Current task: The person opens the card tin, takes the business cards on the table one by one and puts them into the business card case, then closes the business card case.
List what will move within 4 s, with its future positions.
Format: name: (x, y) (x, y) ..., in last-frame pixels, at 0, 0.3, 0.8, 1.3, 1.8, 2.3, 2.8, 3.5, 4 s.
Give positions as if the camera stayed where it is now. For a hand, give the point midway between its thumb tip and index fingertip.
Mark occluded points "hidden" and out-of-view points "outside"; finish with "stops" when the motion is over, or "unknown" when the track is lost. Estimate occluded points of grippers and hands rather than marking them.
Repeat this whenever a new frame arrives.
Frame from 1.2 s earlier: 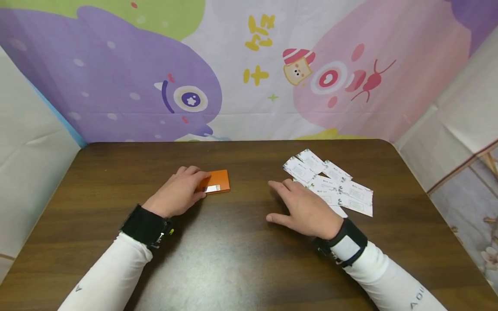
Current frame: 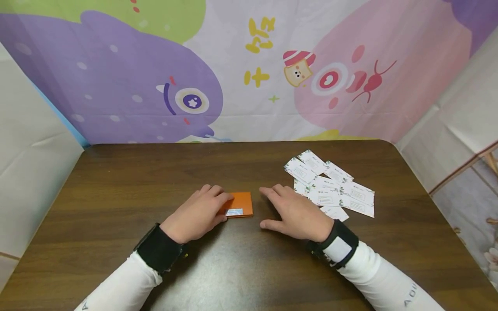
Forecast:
orange business card case: (235, 205) (241, 210) (245, 217) (246, 218) (246, 219) (244, 218) (243, 211) stops
left hand: (228, 206) (234, 212) (238, 219) (238, 221) (235, 217) (229, 205) (225, 195) (229, 205) (231, 209)
right hand: (258, 204) (254, 208) (251, 211) (252, 212) (253, 215) (256, 204) (256, 192) (255, 188) (255, 185)

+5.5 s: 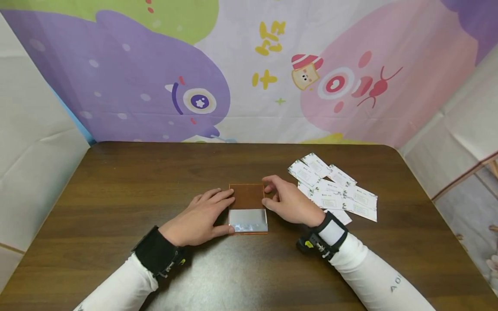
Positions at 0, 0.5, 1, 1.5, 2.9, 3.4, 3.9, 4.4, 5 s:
white leaf-patterned business card: (328, 200) (328, 200) (328, 200) (328, 200) (327, 201) (320, 198) (306, 194) (284, 191) (259, 197)
right hand: (259, 188) (266, 192) (287, 193) (310, 192) (325, 194) (324, 190) (312, 187) (292, 183) (268, 187)

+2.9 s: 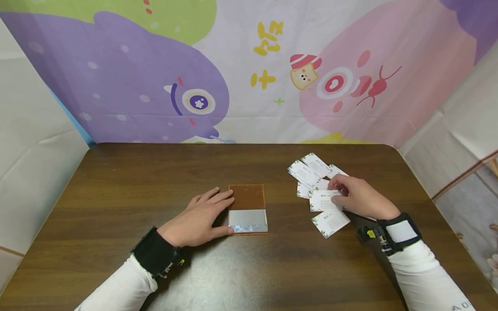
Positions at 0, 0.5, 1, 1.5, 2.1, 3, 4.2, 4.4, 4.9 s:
white leaf-patterned business card: (327, 200) (320, 198) (306, 194) (284, 192) (259, 198) (247, 211) (248, 219) stops
right hand: (325, 194) (324, 190) (312, 187) (291, 183) (267, 187) (255, 199) (254, 208) (256, 208) (275, 203)

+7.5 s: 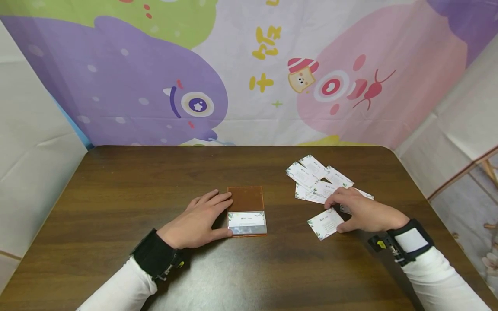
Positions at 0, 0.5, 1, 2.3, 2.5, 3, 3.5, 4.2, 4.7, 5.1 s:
white leaf-patterned business card: (326, 223) (322, 223) (322, 223) (301, 209) (296, 208) (284, 204) (268, 204) (250, 205) (247, 208) (248, 217)
right hand: (325, 219) (323, 219) (322, 217) (307, 199) (302, 197) (291, 193) (276, 193) (259, 192) (255, 195) (255, 205)

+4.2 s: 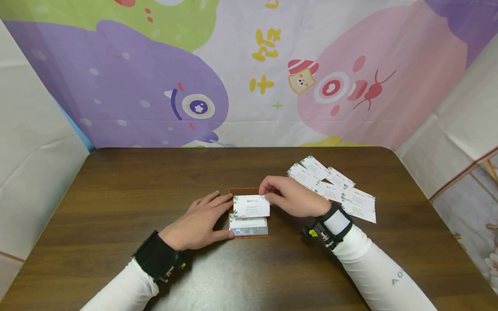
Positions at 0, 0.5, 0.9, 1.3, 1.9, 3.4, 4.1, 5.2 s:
white leaf-patterned business card: (251, 206) (248, 209) (249, 219) (248, 222) stops
right hand: (260, 193) (256, 196) (256, 206) (255, 210) (255, 212) (311, 192) (342, 192) (353, 188)

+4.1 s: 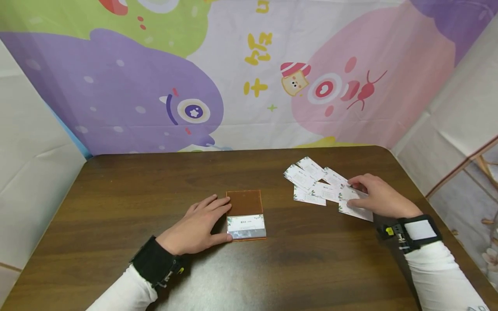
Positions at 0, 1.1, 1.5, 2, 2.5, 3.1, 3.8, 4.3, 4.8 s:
white leaf-patterned business card: (356, 198) (354, 196) (347, 193) (329, 188) (311, 186) (284, 190) (256, 203) (246, 210) (245, 216)
right hand: (339, 192) (350, 188) (344, 185) (327, 179) (311, 177) (285, 181) (257, 192) (247, 198) (244, 203)

